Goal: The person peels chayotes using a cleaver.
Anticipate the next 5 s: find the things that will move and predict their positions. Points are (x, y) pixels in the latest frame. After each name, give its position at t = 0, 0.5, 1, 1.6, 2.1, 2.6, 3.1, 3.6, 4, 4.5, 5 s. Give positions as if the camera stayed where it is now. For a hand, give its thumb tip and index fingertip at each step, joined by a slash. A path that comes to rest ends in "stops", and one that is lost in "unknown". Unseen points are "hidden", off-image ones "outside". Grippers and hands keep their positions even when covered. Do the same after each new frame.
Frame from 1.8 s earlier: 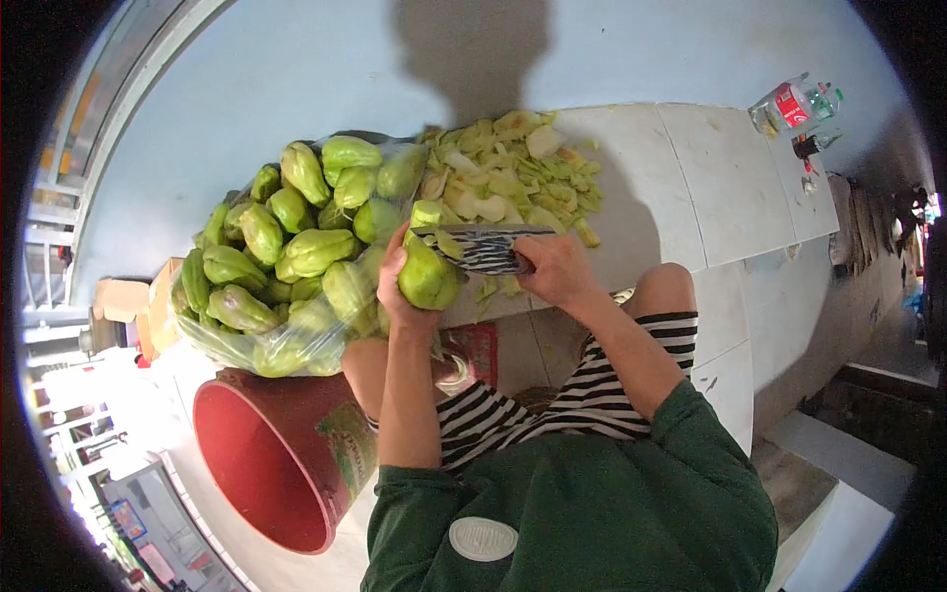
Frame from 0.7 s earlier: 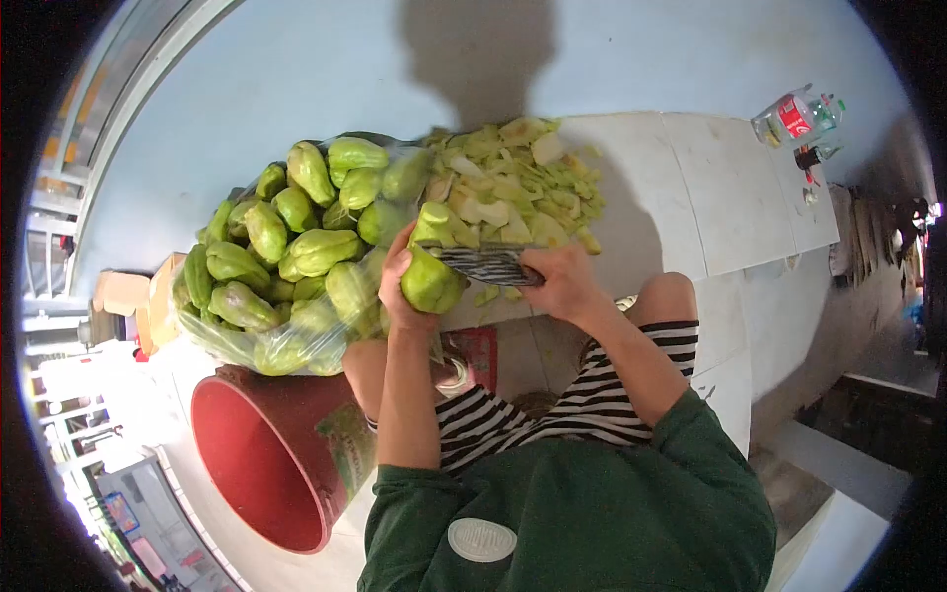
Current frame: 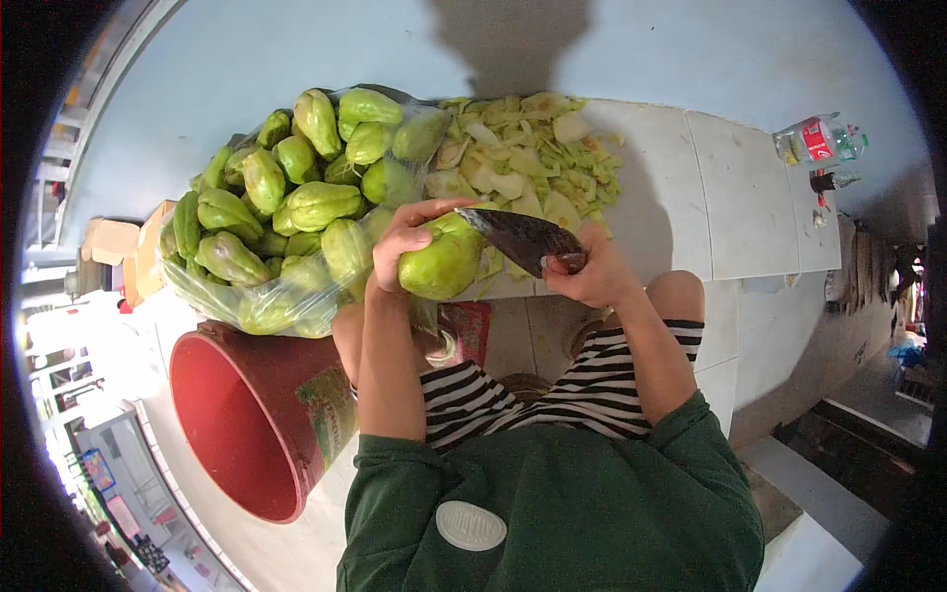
partly peeled green chayote: (442, 258) (441, 256) (438, 256) (448, 253) (450, 234) (404, 210) (422, 198) (421, 207) (424, 200) (427, 201) (414, 205)
steel cleaver: (524, 238) (526, 232) (520, 234) (520, 226) (514, 211) (572, 164) (475, 245) (459, 249) (468, 243) (483, 237) (485, 235)
left hand: (424, 242)/(474, 207) (417, 236)/(463, 205) (417, 236)/(470, 202) (430, 228)/(468, 205) (434, 219)/(454, 183) (356, 201)/(415, 161) (380, 194)/(435, 175) (384, 201)/(436, 187) (387, 204)/(424, 187) (395, 203)/(430, 184) (378, 203)/(415, 180)
right hand: (547, 274)/(563, 266) (548, 264)/(570, 269) (546, 269)/(565, 269) (542, 270)/(557, 264) (535, 265)/(553, 262) (574, 211)/(588, 218) (521, 263)/(524, 248) (508, 263)/(513, 252) (517, 253)/(521, 246) (531, 259)/(538, 248) (523, 255)/(533, 250)

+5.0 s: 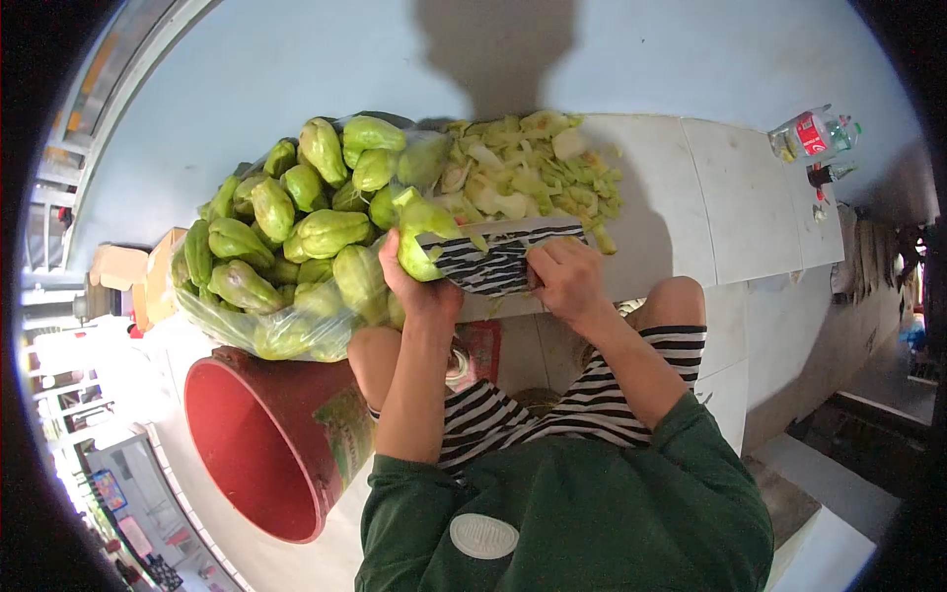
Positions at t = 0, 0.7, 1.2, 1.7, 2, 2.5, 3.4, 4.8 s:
partly peeled green chayote: (423, 232) (435, 252) (432, 254) (442, 261) (438, 262) (436, 260) (450, 292) (456, 253)
steel cleaver: (493, 258) (510, 249) (500, 262) (506, 247) (506, 257) (507, 264) (528, 261) (520, 247)
left hand: (388, 232)/(423, 208) (386, 246)/(422, 216) (401, 249)/(425, 207) (406, 254)/(443, 213) (403, 252)/(433, 207) (406, 254)/(432, 208) (415, 275)/(478, 242) (430, 251)/(443, 197)
right hand: (531, 275)/(540, 269) (541, 279)/(549, 266) (542, 287)/(547, 271) (546, 272)/(548, 256) (545, 286)/(550, 270) (549, 285)/(554, 273) (557, 299)/(571, 290) (553, 286)/(569, 281)

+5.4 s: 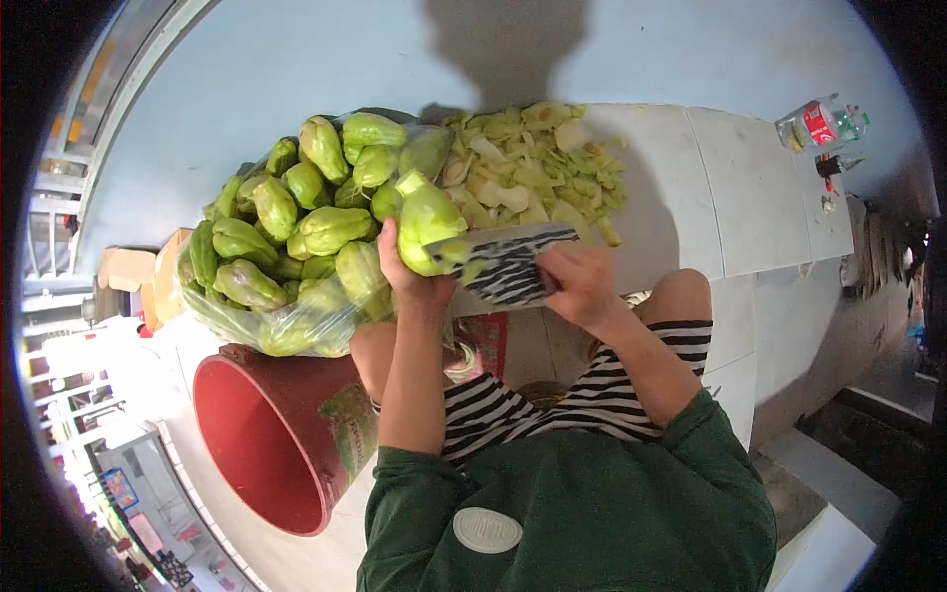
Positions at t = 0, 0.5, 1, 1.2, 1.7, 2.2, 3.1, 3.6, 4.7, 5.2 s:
partly peeled green chayote: (429, 226) (439, 226) (440, 235) (440, 238) (424, 239) (438, 230) (445, 230) (451, 232) (444, 247) (452, 264)
steel cleaver: (503, 263) (480, 275) (471, 285) (466, 291) (496, 258) (482, 273) (496, 277) (495, 286) (501, 261) (512, 243)
left hand: (380, 220)/(427, 190) (403, 229)/(452, 207) (404, 235)/(453, 217) (398, 237)/(452, 219) (388, 238)/(430, 214) (403, 238)/(440, 216) (414, 247)/(445, 201) (423, 254)/(451, 199) (413, 260)/(445, 199) (419, 280)/(447, 210)
right hand: (541, 288)/(547, 266) (522, 284)/(524, 275) (518, 290)/(519, 283) (515, 294)/(518, 288) (534, 268)/(537, 261) (530, 281)/(530, 272) (536, 294)/(541, 276) (536, 297)/(545, 279) (541, 283)/(553, 268) (540, 273)/(551, 264)

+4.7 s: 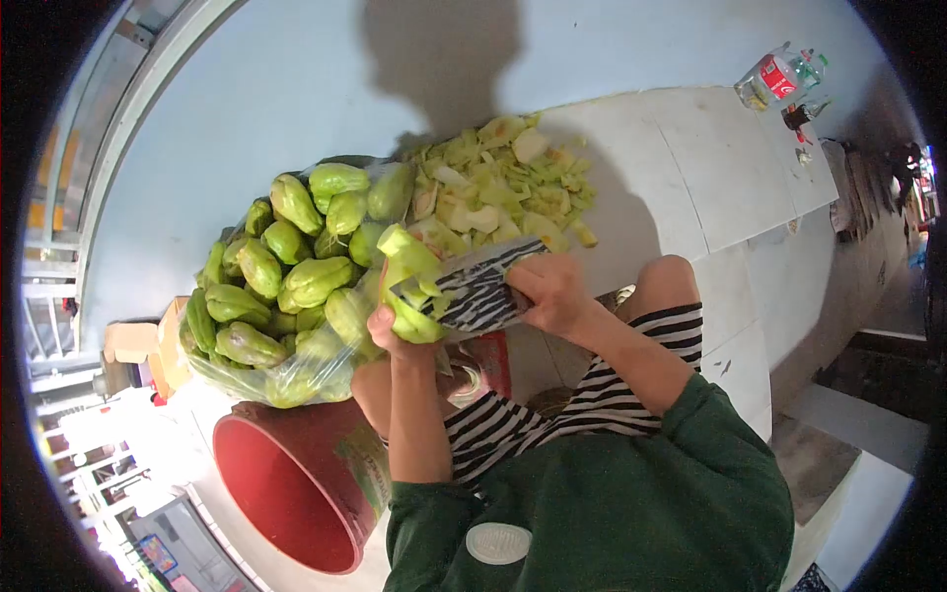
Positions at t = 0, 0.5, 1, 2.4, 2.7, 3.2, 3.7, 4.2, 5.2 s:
partly peeled green chayote: (413, 286) (423, 300) (417, 292) (417, 313) (429, 319) (424, 332) (415, 334) (409, 325) (390, 268)
steel cleaver: (472, 287) (480, 268) (473, 293) (500, 251) (496, 270) (495, 270) (490, 278) (486, 282) (487, 220)
left hand: (384, 305)/(408, 238) (392, 322)/(411, 248) (392, 319)/(415, 246) (378, 321)/(439, 259) (401, 322)/(440, 270) (383, 326)/(450, 287) (366, 336)/(429, 284) (360, 330)/(416, 267) (347, 276)/(387, 226)
right hand: (515, 301)/(523, 285) (514, 291)/(521, 281) (522, 301)/(529, 289) (523, 281)/(538, 277) (530, 298)/(542, 284) (530, 308)/(537, 286) (528, 324)/(521, 287) (522, 321)/(526, 297) (528, 253)/(532, 242)

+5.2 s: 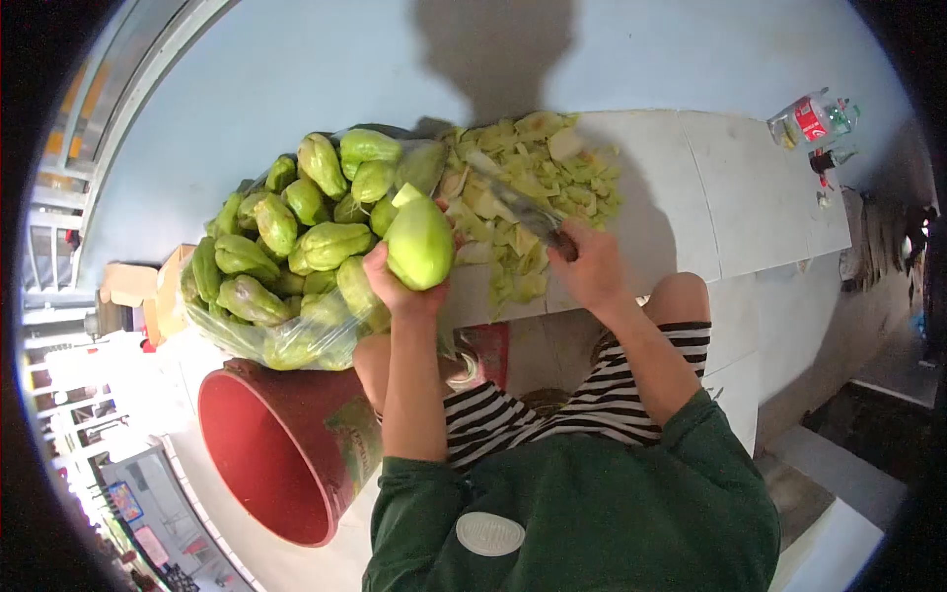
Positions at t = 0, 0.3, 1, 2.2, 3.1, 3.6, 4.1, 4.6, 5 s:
partly peeled green chayote: (419, 240) (435, 238) (432, 244) (442, 243) (431, 255) (434, 254) (442, 256) (448, 269) (456, 275)
steel cleaver: (521, 209) (476, 280) (477, 263) (479, 291) (500, 263) (499, 268) (492, 280) (503, 254) (505, 246)
left hand: (375, 240)/(421, 197) (389, 240)/(438, 214) (389, 248)/(432, 228) (402, 244)/(440, 226) (402, 255)/(413, 219) (404, 259)/(416, 213) (416, 268)/(428, 218) (419, 276)/(430, 215) (425, 285)/(436, 224)
right hand: (557, 247)/(562, 237) (521, 290)/(521, 279) (514, 282)/(518, 273) (526, 303)/(528, 287) (538, 289)/(544, 270) (536, 295)/(542, 278) (533, 298)/(542, 284) (539, 291)/(547, 272) (538, 278)/(552, 266)

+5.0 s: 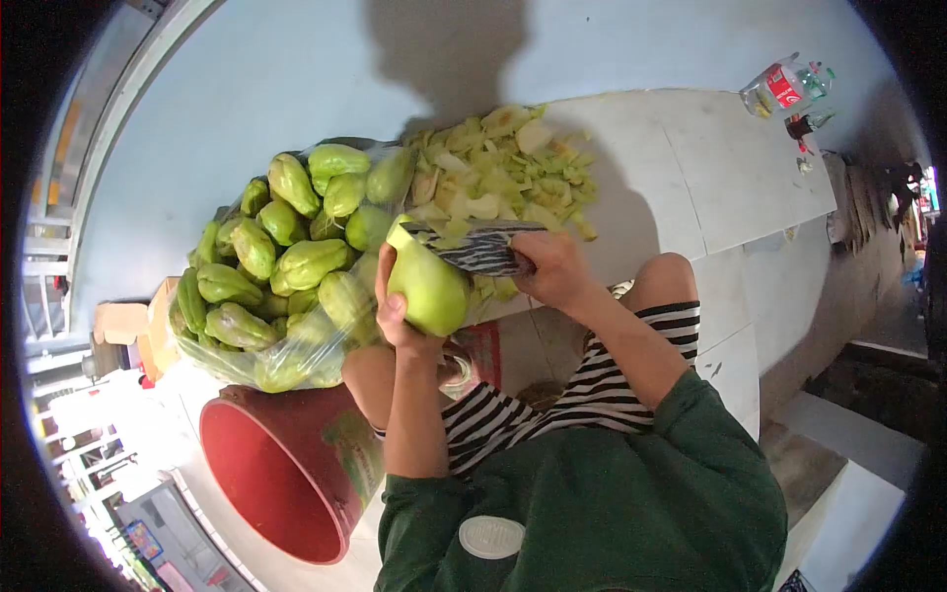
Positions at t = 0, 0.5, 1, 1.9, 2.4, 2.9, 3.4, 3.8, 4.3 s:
partly peeled green chayote: (428, 283) (404, 272) (402, 281) (417, 287) (393, 263) (406, 262) (387, 265) (374, 274) (360, 239)
steel cleaver: (476, 247) (468, 276) (474, 275) (483, 231) (466, 285) (439, 304) (457, 283) (470, 273) (420, 288)
left hand: (397, 296)/(405, 233) (379, 288)/(394, 225) (360, 295)/(404, 226) (369, 304)/(428, 228) (342, 271)/(392, 230) (361, 269)/(412, 241) (353, 270)/(388, 241) (333, 286)/(351, 236) (322, 268)/(355, 213)
right hand: (514, 276)/(526, 262) (513, 295)/(519, 278) (519, 287)/(523, 274) (518, 252)/(527, 244) (508, 294)/(509, 279) (482, 307)/(483, 299) (495, 296)/(499, 284) (512, 289)/(519, 282) (491, 306)/(493, 291)

